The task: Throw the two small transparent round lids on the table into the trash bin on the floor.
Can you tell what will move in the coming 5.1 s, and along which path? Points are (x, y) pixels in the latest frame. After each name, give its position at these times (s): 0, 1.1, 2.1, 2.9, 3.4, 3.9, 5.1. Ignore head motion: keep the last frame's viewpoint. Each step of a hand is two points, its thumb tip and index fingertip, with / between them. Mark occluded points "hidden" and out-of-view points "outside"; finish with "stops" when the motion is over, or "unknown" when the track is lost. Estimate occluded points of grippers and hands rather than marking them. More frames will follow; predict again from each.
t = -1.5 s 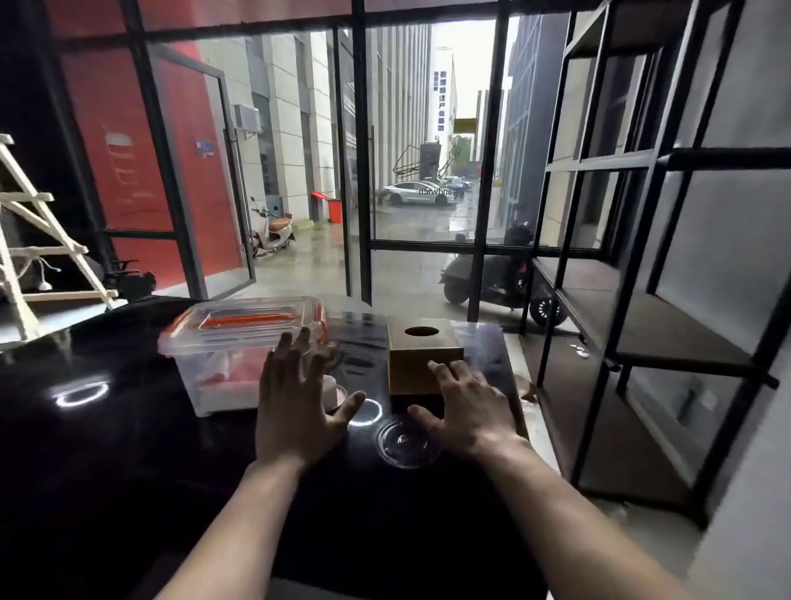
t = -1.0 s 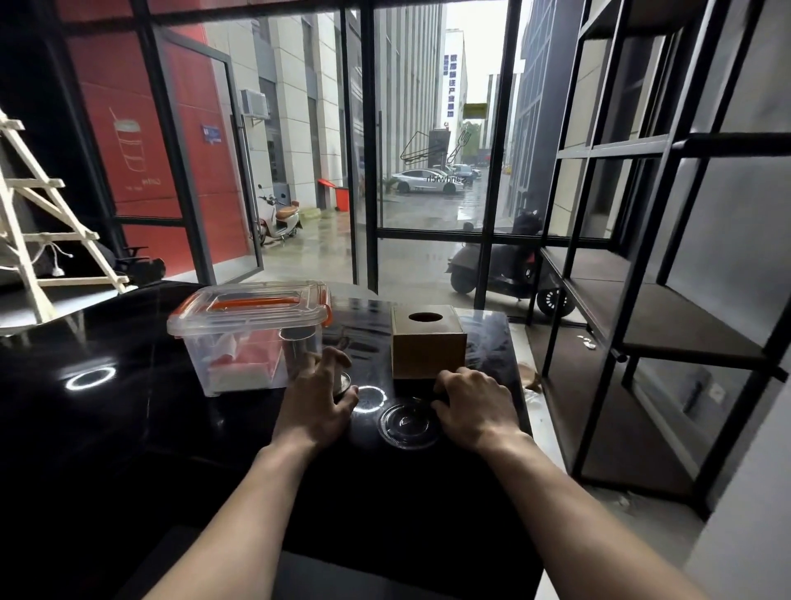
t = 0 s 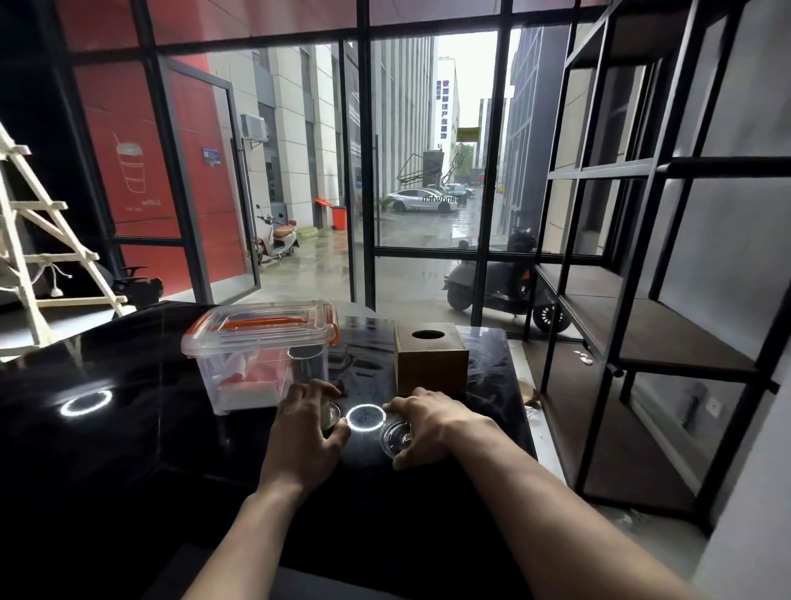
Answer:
small round clear lid with metallic rim: (325, 416) (334, 413) (423, 402) (645, 466) (540, 584) outside hidden
flat transparent round plastic lid: (405, 438) (410, 438) (500, 390) (536, 552) outside outside outside
left hand: (347, 426)/(341, 396) (354, 423)/(348, 395) (443, 425)/(435, 369) (662, 487)/(650, 436) (558, 599)/(542, 554) outside outside
right hand: (391, 467)/(385, 403) (385, 447)/(390, 394) (508, 363)/(516, 359) (679, 448)/(672, 439) (587, 562)/(585, 559) outside outside

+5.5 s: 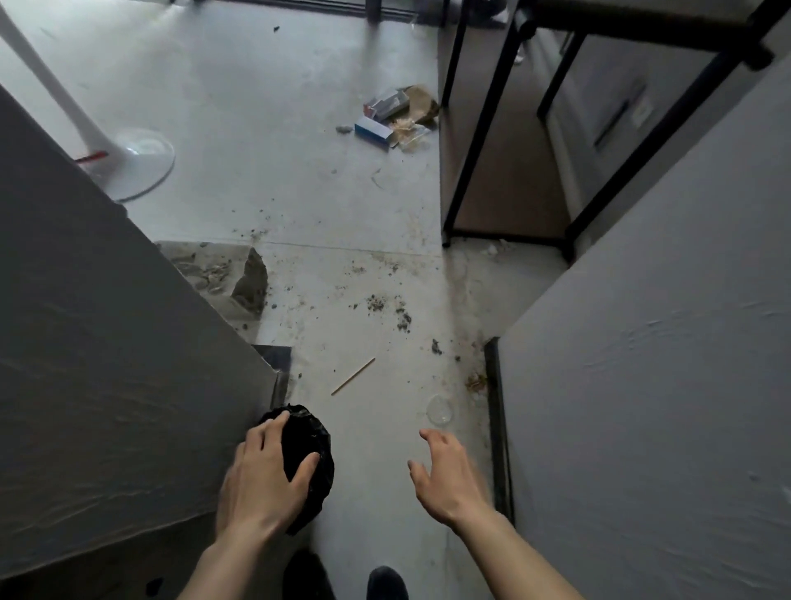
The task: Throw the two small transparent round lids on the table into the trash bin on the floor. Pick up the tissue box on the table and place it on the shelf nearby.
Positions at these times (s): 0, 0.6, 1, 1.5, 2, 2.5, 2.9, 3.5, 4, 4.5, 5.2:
flat transparent round plastic lid: (440, 411) (440, 411) (440, 411) (411, 424) (363, 447) hidden hidden hidden hidden hidden hidden
left hand: (313, 451)/(284, 410) (389, 430)/(372, 406) (388, 430)/(375, 410) (382, 435)/(369, 416) (324, 470)/(307, 447) (284, 497)/(263, 466) (266, 484)/(240, 435) unknown
right hand: (411, 459)/(423, 428) (435, 430)/(445, 417) (429, 414)/(441, 391) (436, 429)/(432, 420) (374, 445)/(365, 433) (329, 468)/(340, 443) (330, 474)/(337, 432) outside unknown

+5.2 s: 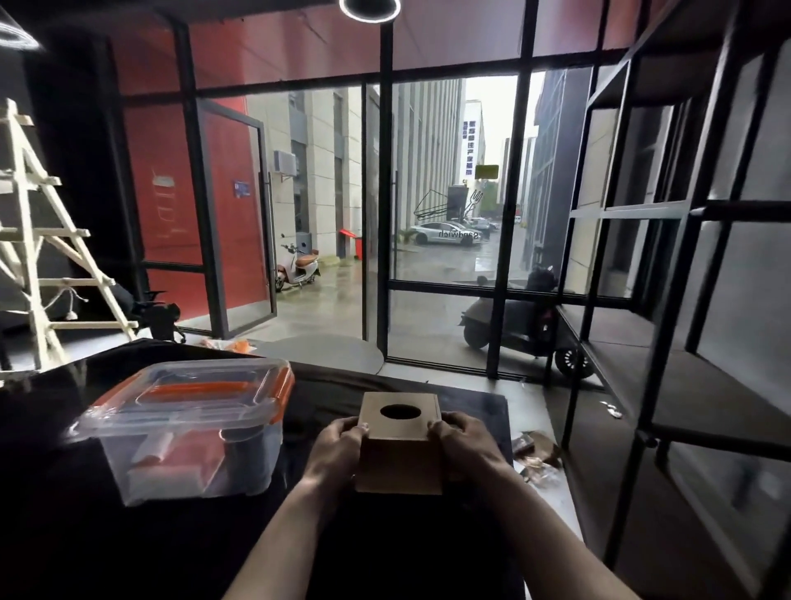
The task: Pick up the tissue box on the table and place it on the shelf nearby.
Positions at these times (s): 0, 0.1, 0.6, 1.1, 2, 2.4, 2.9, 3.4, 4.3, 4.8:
wooden tissue box: (400, 440) (397, 444) (421, 450) (702, 502) (692, 399) (635, 353) (600, 320) (599, 312) (642, 348) (636, 363)
left hand: (365, 426)/(368, 423) (363, 426)/(366, 427) (379, 427)/(385, 422) (645, 474)/(643, 463) (664, 385)/(654, 380) (615, 342)/(609, 340) (588, 313)/(583, 312) (588, 306)/(588, 305) (630, 341)/(637, 341) (626, 354)/(633, 355)
right hand: (426, 422)/(429, 423) (421, 423)/(428, 422) (459, 432)/(458, 426) (780, 493)/(760, 473) (730, 389)/(722, 386) (659, 342)/(653, 344) (614, 312)/(612, 314) (612, 307)/(613, 310) (649, 347)/(653, 350) (639, 361)/(651, 369)

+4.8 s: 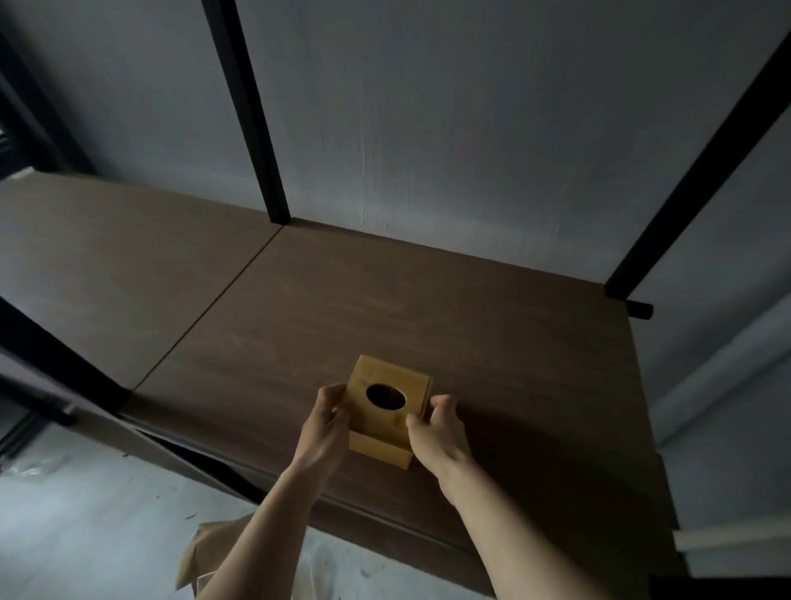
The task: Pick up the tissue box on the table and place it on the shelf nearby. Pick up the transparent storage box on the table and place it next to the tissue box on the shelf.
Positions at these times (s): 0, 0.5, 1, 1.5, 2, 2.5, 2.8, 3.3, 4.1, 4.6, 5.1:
left hand: (340, 409)/(349, 391) (359, 411)/(343, 391) (549, 580)/(516, 504) unknown
right hand: (413, 416)/(431, 399) (434, 446)/(455, 428) outside/(591, 578) unknown

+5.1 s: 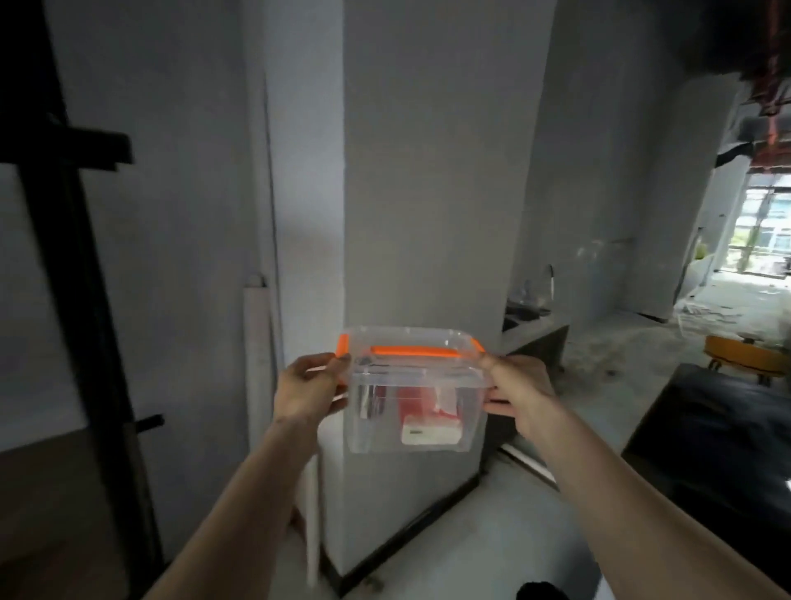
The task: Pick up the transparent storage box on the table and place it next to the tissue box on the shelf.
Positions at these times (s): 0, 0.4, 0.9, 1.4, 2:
transparent storage box with orange handle: (412, 390) (182, 498) outside outside outside
left hand: (346, 356)/(341, 360) (61, 494)/(51, 495) outside outside outside
right hand: (460, 345)/(472, 358) (232, 442)/(253, 464) (56, 525)/(76, 541) outside outside/(36, 526)

